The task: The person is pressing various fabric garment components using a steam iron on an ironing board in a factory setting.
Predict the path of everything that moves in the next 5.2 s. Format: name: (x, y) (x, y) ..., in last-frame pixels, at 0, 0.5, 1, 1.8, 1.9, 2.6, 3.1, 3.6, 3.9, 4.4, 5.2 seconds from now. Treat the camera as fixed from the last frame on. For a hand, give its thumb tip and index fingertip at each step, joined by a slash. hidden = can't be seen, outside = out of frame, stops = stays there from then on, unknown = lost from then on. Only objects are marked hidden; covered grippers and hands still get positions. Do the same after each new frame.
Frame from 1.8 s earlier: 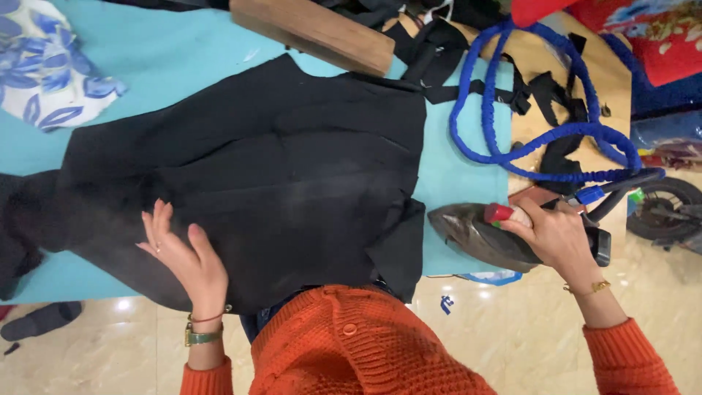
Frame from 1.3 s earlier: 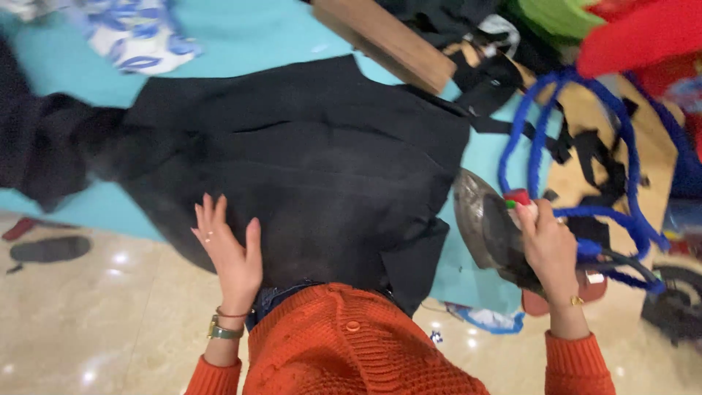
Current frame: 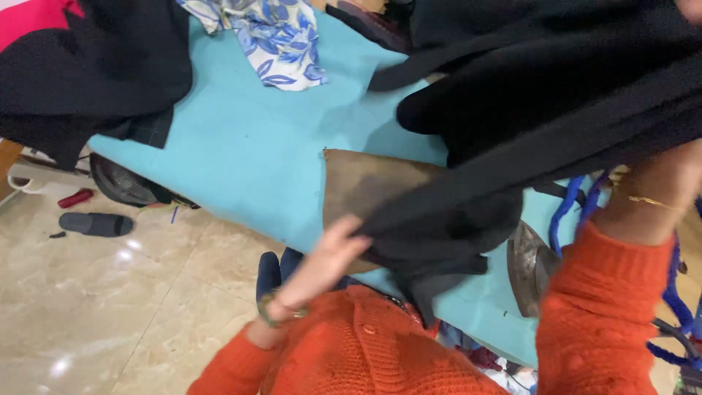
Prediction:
black garment: (505, 143) (373, 121) (354, 105) (349, 119) (348, 111) (276, 107) (273, 125) (292, 121) (307, 120) (400, 64) (319, 161)
brown tailor's pressing ham: (367, 192) (367, 192) (367, 192) (388, 234) (389, 232) (462, 197) (330, 10) (331, 36) stops
right hand: (686, 97)/(685, 89) (616, 178)/(641, 188) (529, 96)/(550, 58) (454, 222)/(451, 214) (448, 227)/(438, 219) (526, 201)/(519, 197) (408, 14)/(385, 35) (388, 165)/(397, 129) (466, 207)/(462, 192) unknown

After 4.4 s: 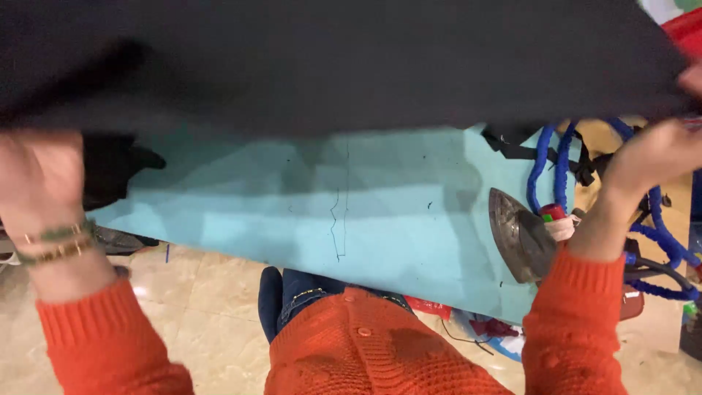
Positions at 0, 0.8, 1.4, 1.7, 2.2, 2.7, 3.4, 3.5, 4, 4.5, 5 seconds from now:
steam iron with red handle: (529, 236) (529, 236) (529, 236) (529, 236) (529, 236) (529, 236) (529, 236) (545, 238) (535, 247) (490, 224) (405, 213)
black garment: (340, 66) (285, 176) (288, 183) (288, 183) (295, 177) (284, 181) stops
left hand: outside/(19, 37) (128, 249)/(109, 241) (111, 279)/(103, 312) (279, 216)/(267, 189) (309, 221)/(297, 200) (437, 242)/(434, 212) (464, 252)/(462, 218) (465, 252)/(463, 218) (462, 251)/(460, 220) (397, 237)/(381, 207) (301, 216)/(274, 192)

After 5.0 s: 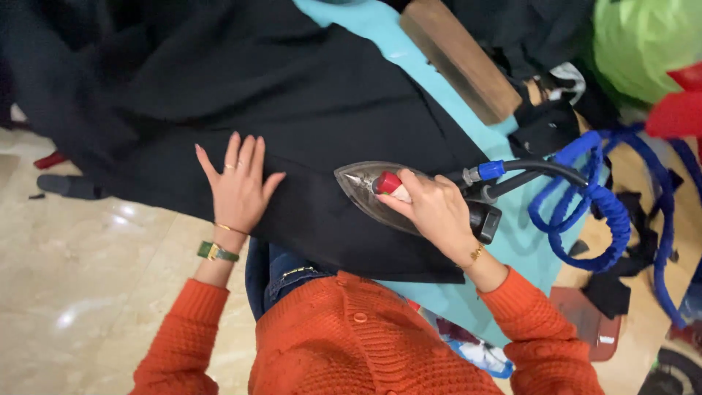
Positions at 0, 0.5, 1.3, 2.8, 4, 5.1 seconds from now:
steam iron with red handle: (395, 197) (330, 181) (239, 144) (282, 147) (559, 310) (509, 291)
left hand: (286, 173)/(263, 140) (207, 134)/(182, 105) (155, 113)/(155, 97) (204, 149)/(197, 133) (398, 282)/(397, 284) (460, 226)/(469, 206)
right hand: (382, 200)/(401, 182) (315, 176)/(335, 153) (216, 136)/(243, 114) (259, 144)/(286, 129) (580, 293)/(603, 300) (518, 292)/(537, 284)

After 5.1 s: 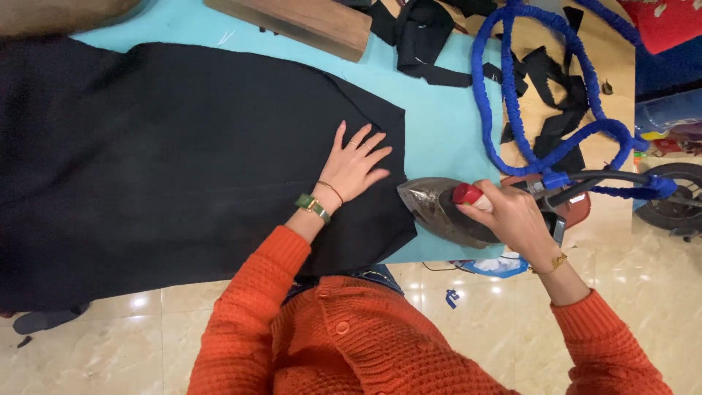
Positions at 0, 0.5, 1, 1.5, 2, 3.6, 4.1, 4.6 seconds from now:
steam iron with red handle: (461, 211) (454, 200) (424, 195) (367, 194) (468, 180) (476, 180) stops
black garment: (203, 170) (203, 170) (203, 170) (203, 170) (203, 170) (268, 181) (174, 60) (177, 123)
left hand: (389, 174)/(389, 150) (393, 200)/(396, 138) (335, 203)/(323, 162) (247, 226)/(223, 192) (216, 219)/(190, 191) (174, 135)/(163, 103) unknown
right hand: (465, 209)/(479, 193) (458, 201)/(474, 183) (421, 197)/(439, 181) (363, 200)/(382, 181) (475, 149)/(499, 149) (536, 71)/(555, 43) outside (415, 196)/(388, 183)

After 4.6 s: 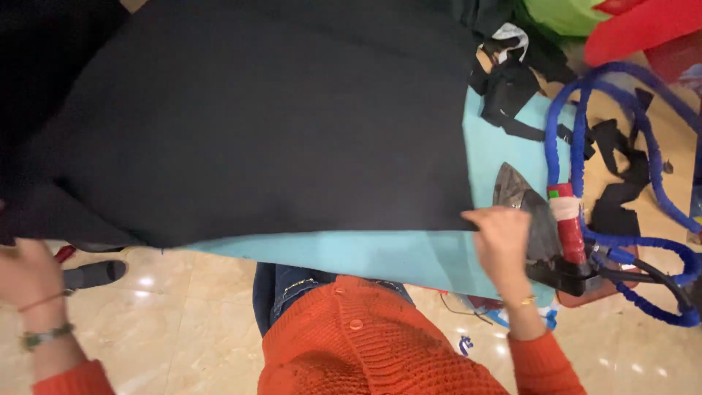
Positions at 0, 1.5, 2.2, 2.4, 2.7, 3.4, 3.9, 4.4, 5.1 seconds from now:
steam iron with red handle: (543, 225) (543, 225) (543, 225) (543, 225) (543, 225) (543, 225) (543, 225) (543, 225) (498, 201)
black garment: (274, 126) (287, 189) (282, 179) (281, 175) (252, 176) stops
left hand: (38, 236)/(22, 214) (223, 115)/(204, 83) (197, 64)/(172, 58) (227, 84)/(205, 66) (396, 244)/(397, 211) (422, 300)/(428, 259) (420, 294)/(429, 266) (441, 305)/(449, 285) (442, 303)/(450, 278)
right hand: (489, 230)/(466, 214) (427, 179)/(422, 166) (440, 170)/(440, 153) (439, 163)/(437, 148) (327, 163)/(312, 152) (361, 99)/(353, 77) (436, 156)/(414, 147) (543, 193)/(570, 168) (497, 191)/(503, 178)

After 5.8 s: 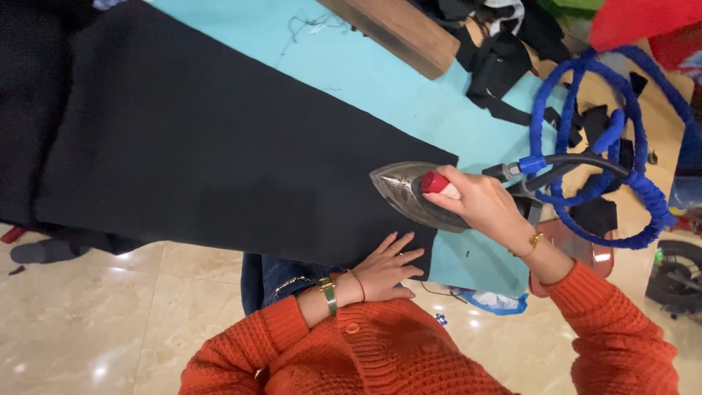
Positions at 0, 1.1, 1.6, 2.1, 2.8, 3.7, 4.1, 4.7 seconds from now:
steam iron with red handle: (430, 195) (165, 126) (364, 184) (499, 231) (509, 159) stops
black garment: (214, 143) (214, 143) (214, 143) (214, 143) (214, 143) (294, 175) (316, 179) (273, 169)
left hand: (414, 297)/(419, 274) (381, 283)/(394, 259) (398, 294)/(407, 273) (419, 303)/(425, 285) (358, 265)/(367, 241) (414, 294)/(407, 292) (282, 120)/(257, 85) outside
right hand: (429, 197)/(437, 178) (138, 95)/(169, 79) (362, 180)/(373, 156) (501, 219)/(512, 206) (505, 107)/(522, 90) (531, 195)/(552, 200) (446, 174)/(449, 163) (408, 156)/(414, 159)

